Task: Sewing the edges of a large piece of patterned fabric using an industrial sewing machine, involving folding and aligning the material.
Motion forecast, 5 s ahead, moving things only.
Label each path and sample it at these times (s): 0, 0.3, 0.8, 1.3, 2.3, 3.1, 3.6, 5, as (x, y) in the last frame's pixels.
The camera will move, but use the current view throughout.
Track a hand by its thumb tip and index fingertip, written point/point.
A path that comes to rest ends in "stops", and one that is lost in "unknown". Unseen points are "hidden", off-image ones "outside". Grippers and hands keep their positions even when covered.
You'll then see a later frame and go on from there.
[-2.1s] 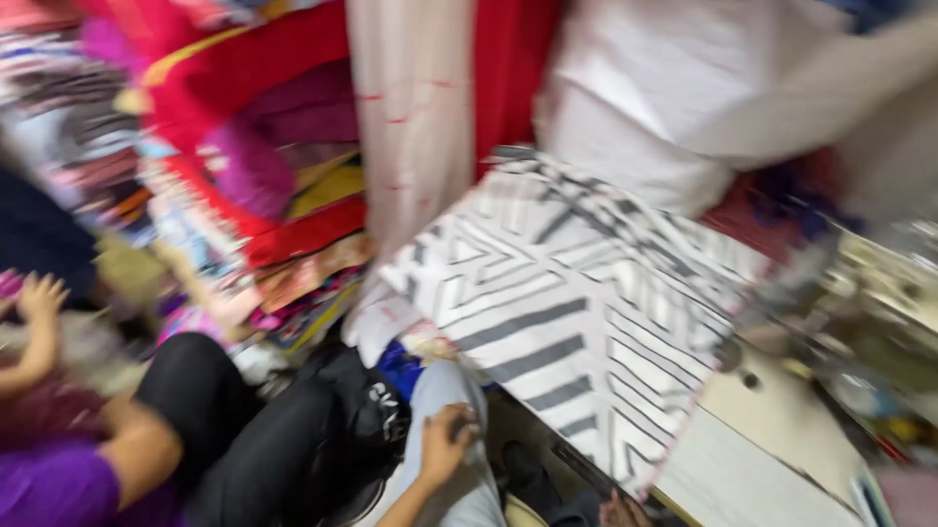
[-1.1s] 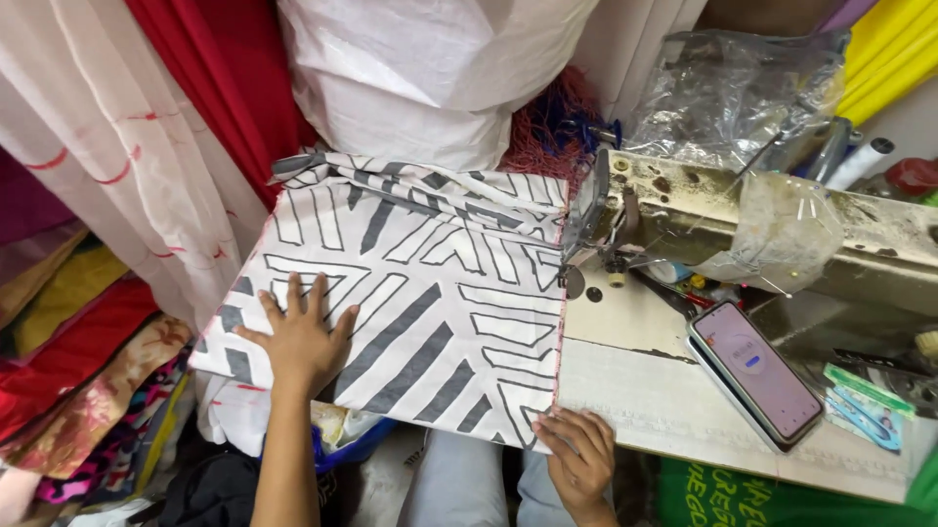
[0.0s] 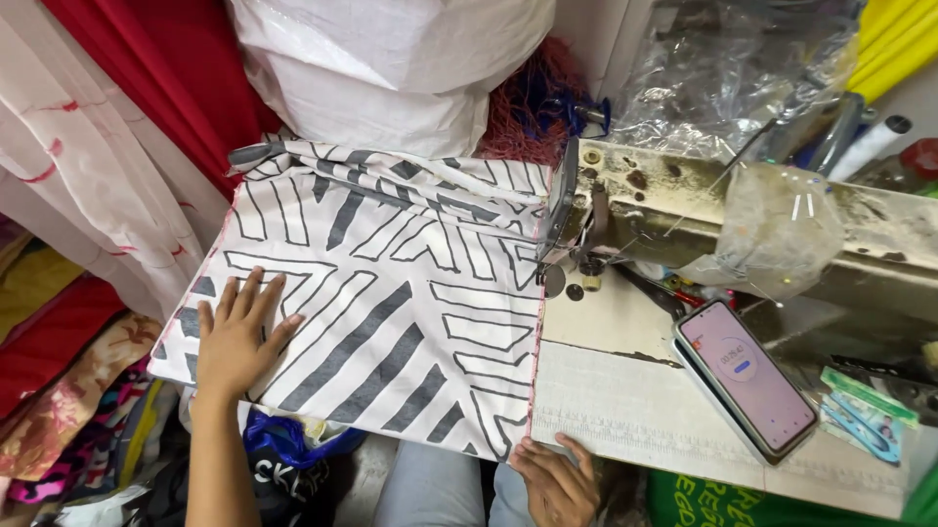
white and grey geometric patterned fabric: (378, 297) (380, 291) (378, 290) (376, 286) (377, 262) (379, 251) (380, 243) (387, 223)
left hand: (296, 317)/(283, 277) (301, 311)/(284, 271) (299, 306)/(282, 266) (302, 300)/(284, 260) (313, 268)/(296, 232) (319, 247)/(301, 214) (324, 236)/(306, 205) (336, 203)/(314, 202)
right hand: (518, 457)/(510, 458) (525, 456)/(510, 455) (518, 450)/(519, 456) (521, 459)/(519, 452) (516, 419)/(513, 414) (517, 398)/(515, 386) (519, 387)/(524, 381) (524, 347)/(527, 334)

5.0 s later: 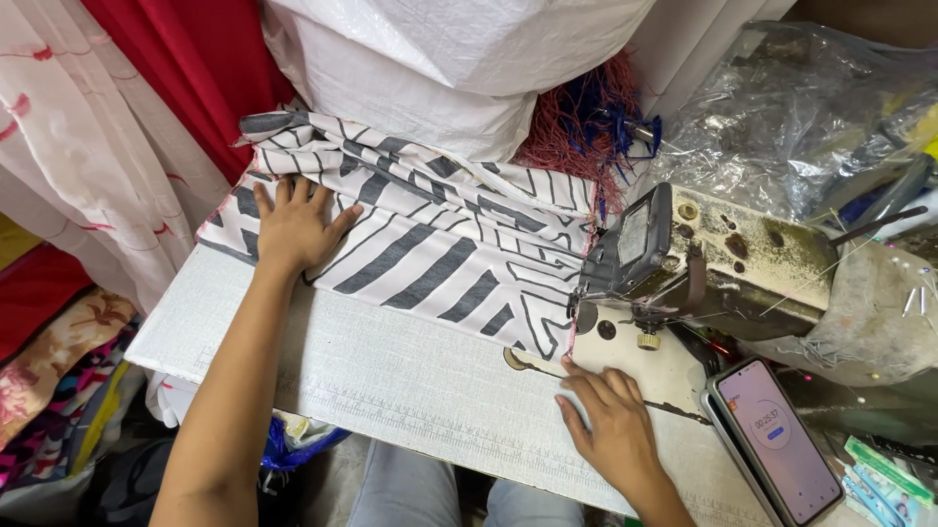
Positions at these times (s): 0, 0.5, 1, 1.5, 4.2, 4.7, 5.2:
white and grey geometric patterned fabric: (418, 237) (420, 231) (421, 227) (412, 229) (434, 225) (406, 217) (406, 220)
light blue thread snips: (876, 499) (876, 499) (876, 499) (876, 499) hidden (926, 517) (924, 525)
left hand: (359, 205)/(329, 195) (362, 195)/(330, 192) (361, 192)/(330, 191) (518, 294)/(539, 290) (580, 312)/(590, 279) (564, 284)/(578, 250) (576, 252)/(571, 251)
right hand: (561, 399)/(564, 384) (561, 383)/(556, 362) (563, 381)/(558, 360) (564, 386)/(559, 361) outside/(928, 470) (896, 494)/(913, 487) (904, 517)/(918, 511)

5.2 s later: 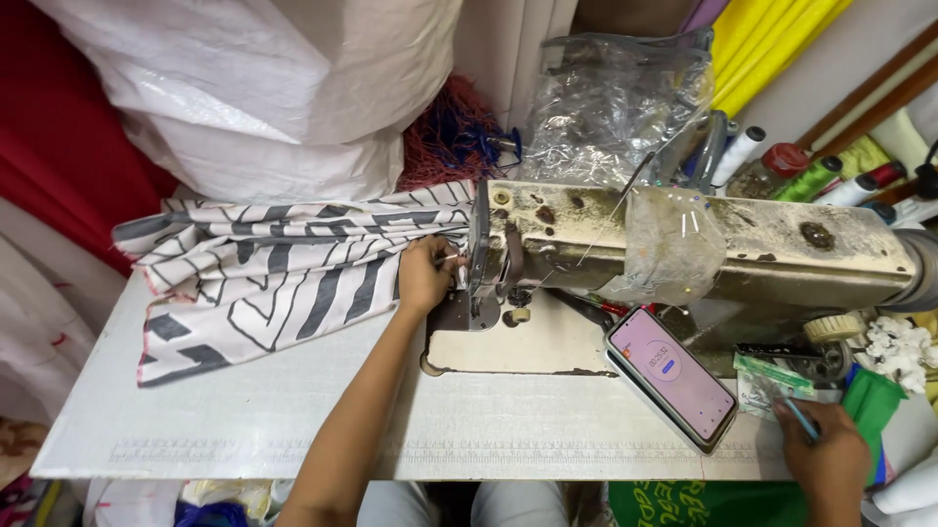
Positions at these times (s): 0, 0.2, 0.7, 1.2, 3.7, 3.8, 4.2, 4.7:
white and grey geometric patterned fabric: (293, 271) (293, 268) (289, 274) (282, 268) (383, 396) (345, 412) (298, 409) outside
light blue thread snips: (794, 411) (781, 433) (511, 361) (460, 316) hidden (596, 388) stops
left hand: (459, 261)/(453, 261) (444, 266)/(430, 272) (429, 277)/(416, 285) (432, 292)/(423, 292) (77, 471)/(86, 448) (59, 479)/(76, 449) outside outside
right hand: (782, 410)/(791, 402) (783, 421)/(788, 434) (509, 369)/(513, 343) (461, 327)/(480, 315) unknown

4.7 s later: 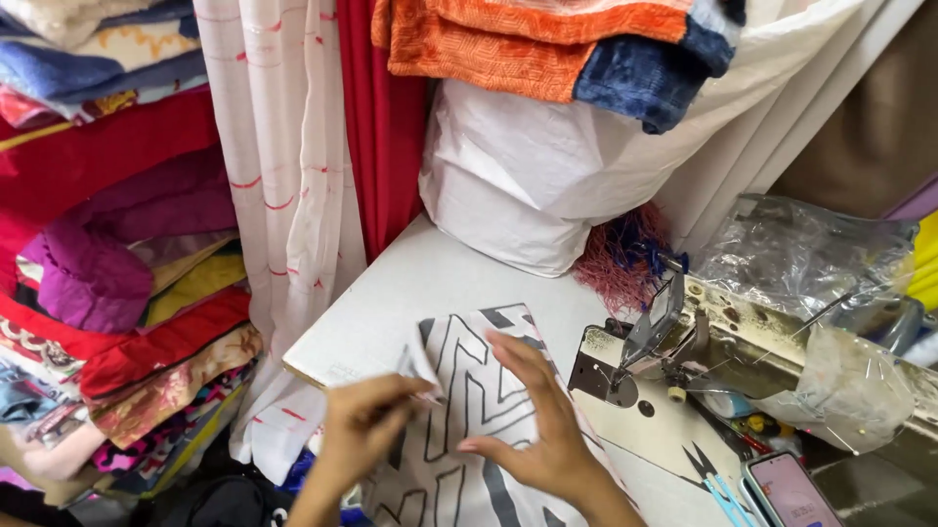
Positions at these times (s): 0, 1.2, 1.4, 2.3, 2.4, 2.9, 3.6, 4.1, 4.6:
white and grey geometric patterned fabric: (476, 425) (469, 454) (434, 398) (522, 324) (521, 403) (473, 442) (445, 398) (455, 378) (455, 378)
left hand: (413, 397)/(424, 389) (546, 288)/(536, 307) (344, 129)/(355, 161) outside (247, 95)/(217, 84) (364, 312)/(361, 294) (400, 324)/(401, 294) (592, 424)/(613, 389) (592, 415)/(613, 381)
right hand: (466, 447)/(493, 355) (508, 361)/(512, 342) (575, 381)/(569, 373) unknown

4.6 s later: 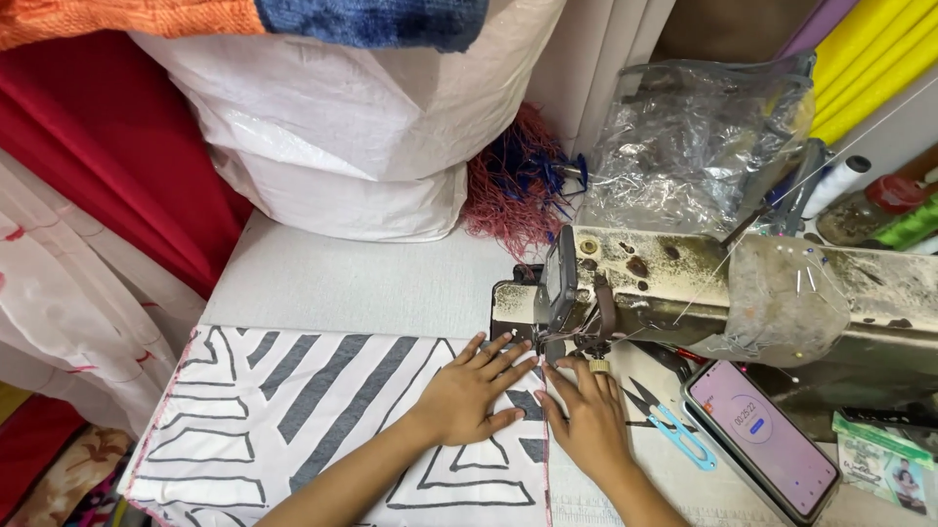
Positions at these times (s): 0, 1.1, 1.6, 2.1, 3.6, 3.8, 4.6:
white and grey geometric patterned fabric: (352, 432) (343, 431) (343, 434) (348, 442) (397, 435) (399, 436) (358, 443)
left hand: (523, 416)/(537, 361) (522, 421)/(541, 371) (523, 418)/(542, 370) (523, 423)/(544, 375) (235, 420)/(211, 380) (246, 422)/(215, 377) (251, 408)/(220, 363)
right hand: (544, 397)/(545, 367) (872, 433)/(877, 415) (876, 455)/(841, 431) (796, 449)/(794, 457) (557, 523)/(557, 482) (573, 508)/(570, 486) (532, 516)/(528, 510)

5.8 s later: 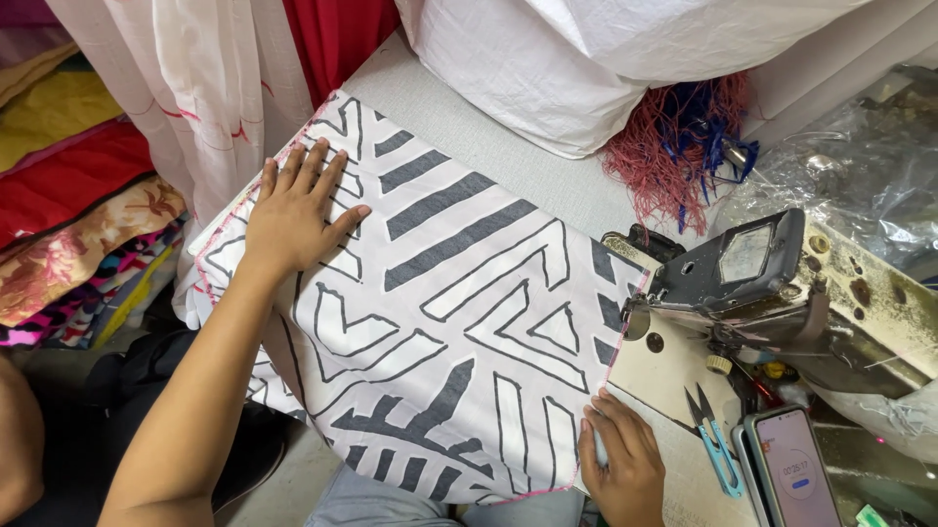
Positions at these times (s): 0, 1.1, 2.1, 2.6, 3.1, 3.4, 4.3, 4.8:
white and grey geometric patterned fabric: (432, 307) (437, 287) (447, 290) (441, 283) (441, 297) (439, 289) (443, 272) (442, 268)
left hand: (365, 208)/(343, 152) (395, 162)/(372, 113) (357, 150)/(348, 117) (218, 284)/(221, 286) (192, 272)/(182, 235) (329, 224)/(318, 180) (336, 222)/(318, 169) (344, 212)/(324, 159)
right hand: (587, 422)/(585, 411) (599, 386)/(600, 366) (604, 383)/(610, 353) unknown

